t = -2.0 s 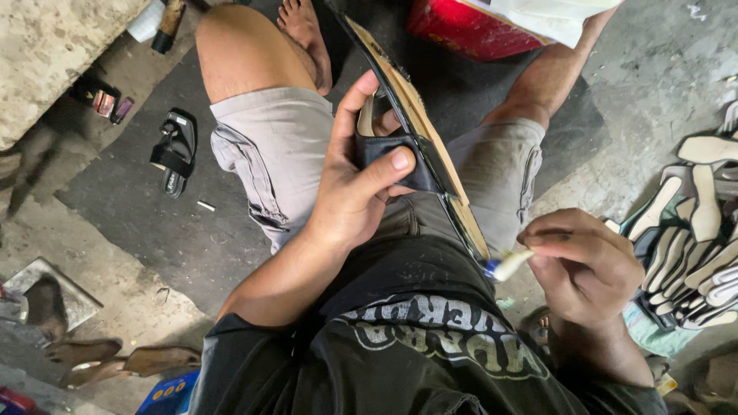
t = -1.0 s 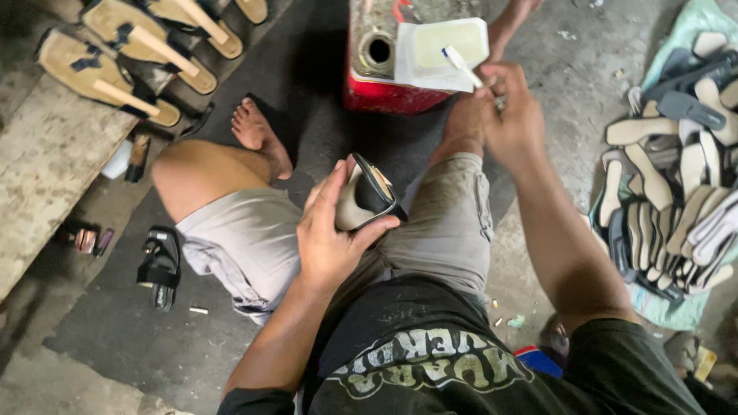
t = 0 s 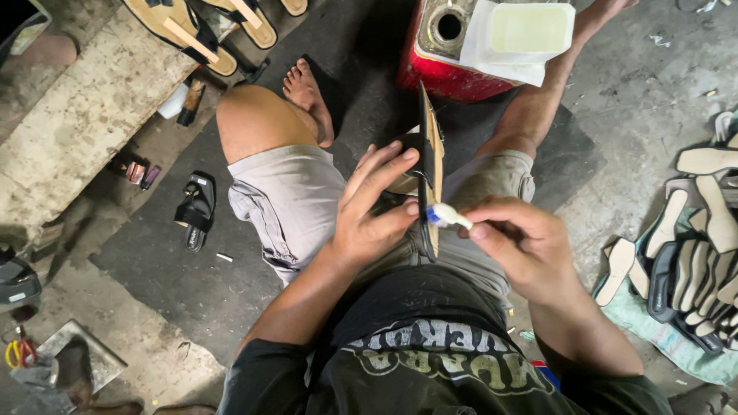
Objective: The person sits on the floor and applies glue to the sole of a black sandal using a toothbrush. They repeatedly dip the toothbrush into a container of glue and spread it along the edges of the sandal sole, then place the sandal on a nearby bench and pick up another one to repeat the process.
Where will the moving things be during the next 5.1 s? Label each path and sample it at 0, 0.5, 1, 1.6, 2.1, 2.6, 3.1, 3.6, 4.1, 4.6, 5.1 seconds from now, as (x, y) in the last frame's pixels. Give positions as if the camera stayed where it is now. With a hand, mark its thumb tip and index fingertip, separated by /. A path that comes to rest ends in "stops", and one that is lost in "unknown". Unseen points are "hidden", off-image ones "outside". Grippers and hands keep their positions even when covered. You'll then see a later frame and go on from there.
black sandal with tan sole: (427, 171) (428, 176) (451, 214) (430, 244) (417, 248) (423, 246) (414, 229) (430, 241) (412, 226) (405, 210) (424, 206)
white toothbrush with blue bristles: (467, 224) (470, 234) (489, 189) (496, 180) (491, 194) (505, 179) (471, 224) (488, 175) (554, 43) (547, 104) (478, 210)
left hand: (421, 202)/(410, 204) (423, 203)/(413, 192) (444, 237)/(442, 184) (422, 241)/(437, 163) (413, 235)/(428, 156) (418, 229)/(433, 150) (406, 202)/(404, 130) (414, 209)/(421, 148) (386, 187)/(395, 150) (383, 176)/(374, 132) (409, 195)/(385, 131)
right hand: (476, 229)/(472, 213) (473, 233)/(475, 227) (495, 196)/(500, 185) (503, 181)/(513, 175) (498, 188)/(509, 185) (508, 182)/(520, 177) (476, 217)/(482, 213) (499, 188)/(499, 179) (562, 53)/(557, 45) (559, 109)/(557, 99) (485, 213)/(484, 201)

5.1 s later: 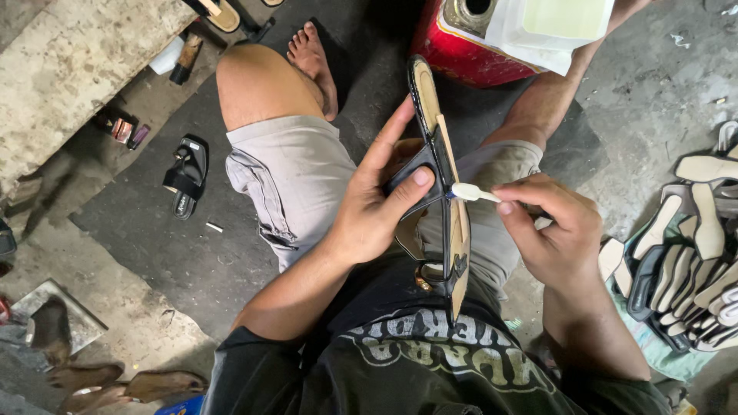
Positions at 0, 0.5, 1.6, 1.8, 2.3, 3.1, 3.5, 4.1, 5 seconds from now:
black sandal with tan sole: (442, 190) (430, 191) (415, 177) (435, 195) (469, 160) (515, 136) (261, 112) (117, 50) (154, 24)
white toothbrush with blue bristles: (494, 198) (492, 207) (485, 275) (487, 232) (485, 182) (600, 50) (428, 100) (362, 93) (409, 103)
left hand: (427, 177)/(405, 105) (425, 187)/(396, 115) (411, 165)/(376, 98) (427, 183)/(407, 112) (441, 208)/(364, 116) (423, 258)/(408, 211) (295, 154)/(200, 97) (170, 47)/(113, 69) (191, 173)/(161, 195)
right hand: (500, 202)/(502, 190) (496, 212)/(501, 201) (489, 264)/(489, 258) (494, 232)/(495, 223) (514, 158)/(462, 147) (561, 133)/(529, 92) (401, 133)/(406, 100) (331, 142)/(353, 131) (374, 141)/(389, 129)

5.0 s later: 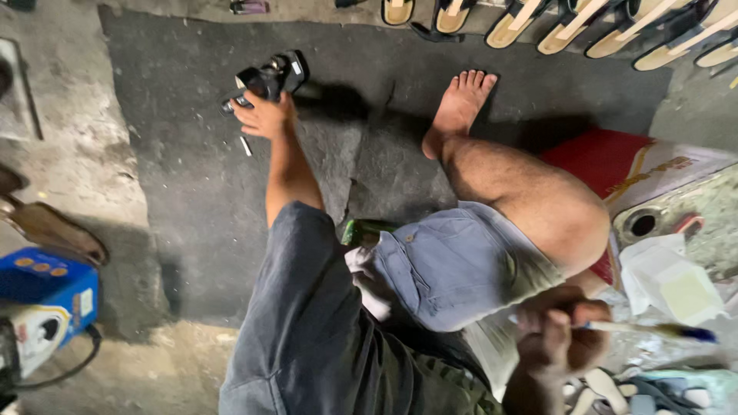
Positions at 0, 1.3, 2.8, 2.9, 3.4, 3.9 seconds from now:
white toothbrush with blue bristles: (617, 327) (605, 396) outside outside outside outside
black sandal with tan sole: (268, 82) (567, 378) (582, 354) (582, 358) (581, 359) (583, 373)
left hand: (282, 88)/(238, 84) outside/(618, 344) outside outside outside outside
right hand: (554, 311)/(571, 313) (563, 391)/(587, 388) outside outside outside outside

